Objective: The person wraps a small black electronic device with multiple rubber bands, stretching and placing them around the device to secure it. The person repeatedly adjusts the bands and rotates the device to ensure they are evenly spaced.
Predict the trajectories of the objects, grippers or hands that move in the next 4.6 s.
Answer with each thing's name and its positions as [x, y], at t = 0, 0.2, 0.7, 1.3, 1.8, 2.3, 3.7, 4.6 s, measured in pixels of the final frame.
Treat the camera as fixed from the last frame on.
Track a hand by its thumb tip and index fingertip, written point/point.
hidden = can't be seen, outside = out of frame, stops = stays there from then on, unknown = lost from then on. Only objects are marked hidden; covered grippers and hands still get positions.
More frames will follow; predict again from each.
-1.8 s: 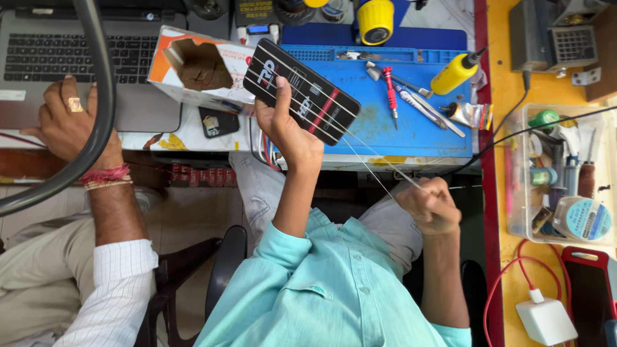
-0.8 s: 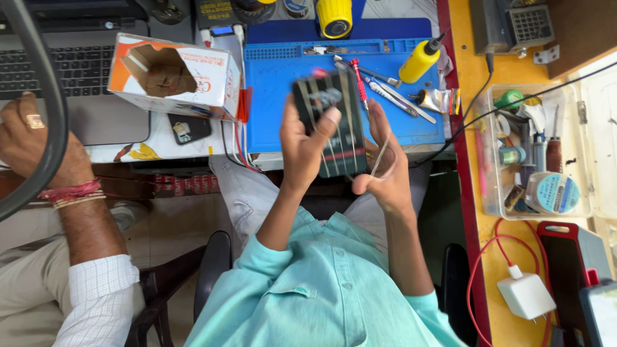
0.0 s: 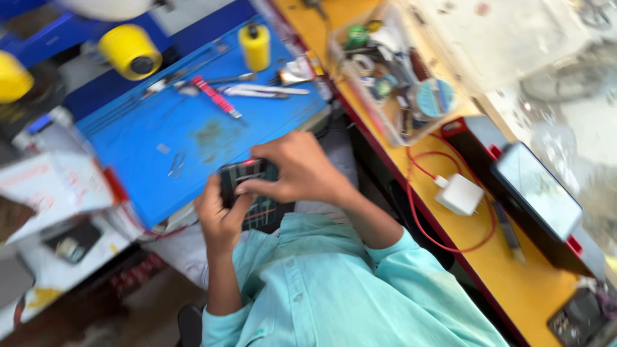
black phone with printed screen protector: [251, 195] [223, 189] [193, 187] [185, 192] [179, 198] [205, 227] [148, 288] [148, 288]
thin tan rubber band: hidden hidden hidden hidden hidden hidden [158, 271] [249, 220]
left hand: [248, 188]/[241, 183] [222, 185]/[196, 164] [171, 189]/[147, 178] [164, 194]/[142, 184] [160, 202]/[141, 193] [144, 282]/[167, 228] [165, 275]/[144, 264] [252, 224]/[254, 221]
right hand: [248, 189]/[258, 166] [270, 181]/[263, 156] [277, 198]/[272, 196] [266, 197]/[260, 194] [258, 202]/[253, 198] [235, 207]/[216, 190] [161, 264]/[158, 262] [252, 228]/[257, 229]

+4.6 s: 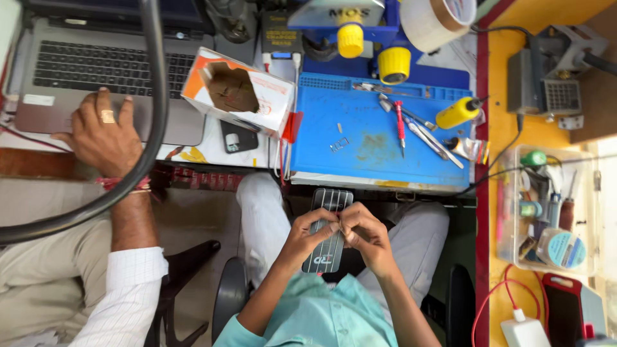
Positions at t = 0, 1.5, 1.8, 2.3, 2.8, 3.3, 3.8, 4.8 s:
black phone with printed screen protector: [327, 231] [330, 329] [326, 334] [306, 302] [316, 314] outside [312, 336] outside
thin tan rubber band: [340, 224] [388, 306] [349, 332] [384, 318] [355, 287] [369, 331] [342, 319] [344, 296]
left hand: [337, 227]/[338, 226] [337, 319]/[342, 279] [353, 335]/[355, 330] [307, 286]/[320, 276] [318, 302]/[333, 293] outside/[382, 346] [336, 332]/[342, 330] outside
right hand: [346, 232]/[346, 235] [387, 316]/[389, 276] outside/[344, 311] outside [416, 315]/[401, 253] [369, 313]/[333, 265] [339, 337]/[331, 298] [364, 320]/[364, 317]

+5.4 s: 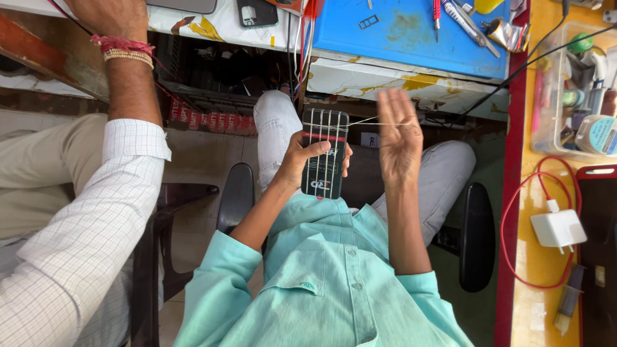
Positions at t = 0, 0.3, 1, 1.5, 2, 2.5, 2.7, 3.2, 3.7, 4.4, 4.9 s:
black phone with printed screen protector: [324, 154] [323, 159] [317, 112] [320, 106] [323, 107] [321, 107] [322, 108] [324, 111] [322, 110] [317, 105] [313, 101]
thin tan rubber band: [371, 122] [368, 142] [322, 86] [330, 80] [334, 82] [333, 83] [334, 83] [335, 85] [333, 87] [322, 77] [310, 72]
left hand: [329, 143]/[342, 145] [342, 141]/[350, 157] [310, 81]/[337, 96] [319, 76]/[340, 93] [323, 77]/[343, 90] [323, 77]/[341, 92] [323, 78]/[341, 93] [326, 81]/[345, 94] [322, 81]/[343, 99] [312, 80]/[336, 86] [306, 84]/[326, 78]
right hand: [401, 118]/[406, 90] [352, 163]/[355, 106] outside outside outside outside outside outside outside outside [391, 8]/[390, 3]

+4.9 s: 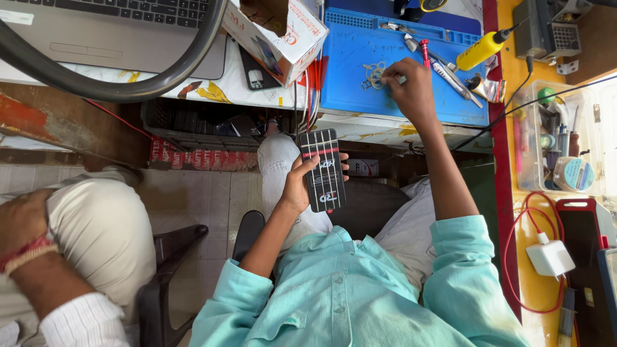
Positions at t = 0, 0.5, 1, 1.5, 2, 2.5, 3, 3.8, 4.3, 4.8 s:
black phone with printed screen protector: [322, 171] [322, 174] [333, 173] [332, 184] [333, 181] [320, 174] [342, 190] [345, 215] [345, 226] [313, 190]
thin tan rubber band: [318, 144] [317, 146] [327, 146] [330, 157] [334, 156] [316, 150] [339, 162] hidden hidden [313, 224]
thin tan rubber band: hidden [409, 84] [349, 162] [359, 171] [356, 175] [368, 191] [361, 191] [377, 210] [368, 204] [378, 163]
left hand: [316, 157]/[332, 147] [316, 162]/[330, 148] [343, 170]/[338, 154] [343, 178]/[346, 167] [344, 175]/[344, 161] [330, 167]/[325, 149] [350, 180]/[347, 164] [312, 191]/[348, 203] [364, 217]/[360, 225] [301, 161]/[336, 180]
right hand: [385, 79]/[384, 76] [414, 63]/[413, 63] [358, 166]/[355, 165] [374, 171]/[372, 172] [362, 181]/[363, 179] [425, 214]/[412, 210] [361, 204]/[356, 175] [378, 208]/[372, 195] [362, 229]/[364, 210] [462, 181]/[471, 142]

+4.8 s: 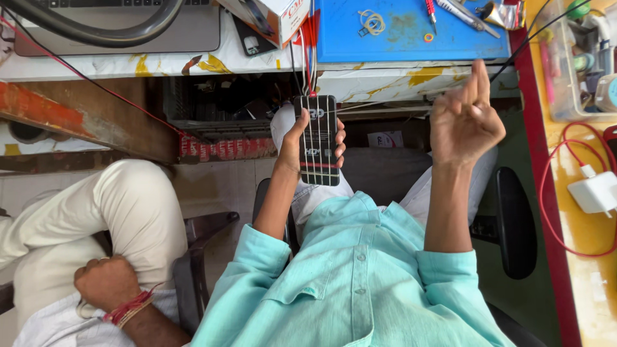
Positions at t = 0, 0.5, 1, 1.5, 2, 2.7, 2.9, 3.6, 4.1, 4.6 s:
black phone with printed screen protector: [317, 141] [330, 149] [366, 198] [344, 157] [351, 176] [344, 172] [330, 155] [328, 149] [343, 183] [344, 165]
thin tan rubber band: [320, 174] [318, 178] [323, 183] [328, 187] [330, 192] [332, 199] [328, 186] [323, 181] [321, 198] [332, 197]
thin tan rubber band: [381, 106] [375, 128] [369, 161] [381, 131] [371, 160] [362, 146] [375, 133] [366, 116] [363, 168] [352, 140]
left hand: [301, 112]/[340, 129] [331, 126]/[353, 138] [388, 205]/[384, 209] [352, 136]/[366, 152] [369, 183]/[373, 184] [353, 179]/[370, 169] [333, 146]/[353, 137] [300, 121]/[350, 131] [354, 143]/[362, 189] [321, 119]/[365, 169]
right hand: [471, 109]/[477, 64] [402, 124]/[398, 91] [355, 136]/[340, 122] [366, 155]/[375, 85] [375, 158]/[366, 154] [380, 135]/[391, 138] [425, 148]/[433, 156] [378, 120]/[366, 83] [366, 174]/[375, 158] [373, 153]/[371, 127]

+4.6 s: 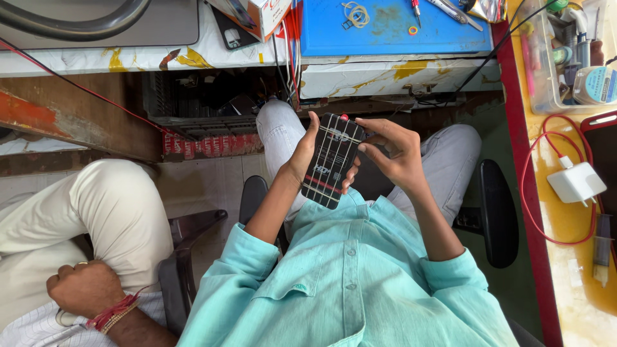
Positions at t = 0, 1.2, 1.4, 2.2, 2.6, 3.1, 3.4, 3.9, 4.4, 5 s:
black phone with printed screen protector: [333, 160] [351, 159] [355, 160] [362, 164] [361, 165] [360, 164] [354, 186] [304, 133] [260, 67] [248, 72]
thin tan rubber band: [321, 193] [358, 189] [363, 190] [374, 194] [374, 195] [374, 192] hidden hidden hidden hidden
bunch of tan rubber bands: [357, 14] [357, 14] [357, 14] [357, 14] [357, 14] [357, 14] [357, 14] [357, 14] [331, 16] [324, 6]
thin tan rubber band: [340, 135] [344, 130] [345, 132] [349, 135] [349, 136] [347, 135] [322, 190] [303, 168] [279, 111] [272, 115]
left hand: [308, 114]/[354, 164] [325, 127]/[345, 105] [331, 144]/[341, 110] [338, 146]/[345, 117] [341, 146]/[346, 121] [323, 126]/[337, 112] [339, 149]/[360, 164] [308, 125]/[310, 102] [257, 58]/[252, 33] [245, 64]/[239, 42]
right hand: [361, 148]/[359, 121] [354, 154]/[346, 145] [355, 156]/[348, 146] [364, 159]/[355, 147] [364, 159]/[352, 150] [363, 160]/[353, 148] [357, 187]/[344, 177] [348, 35]/[335, 22] [339, 26]/[335, 20] outside

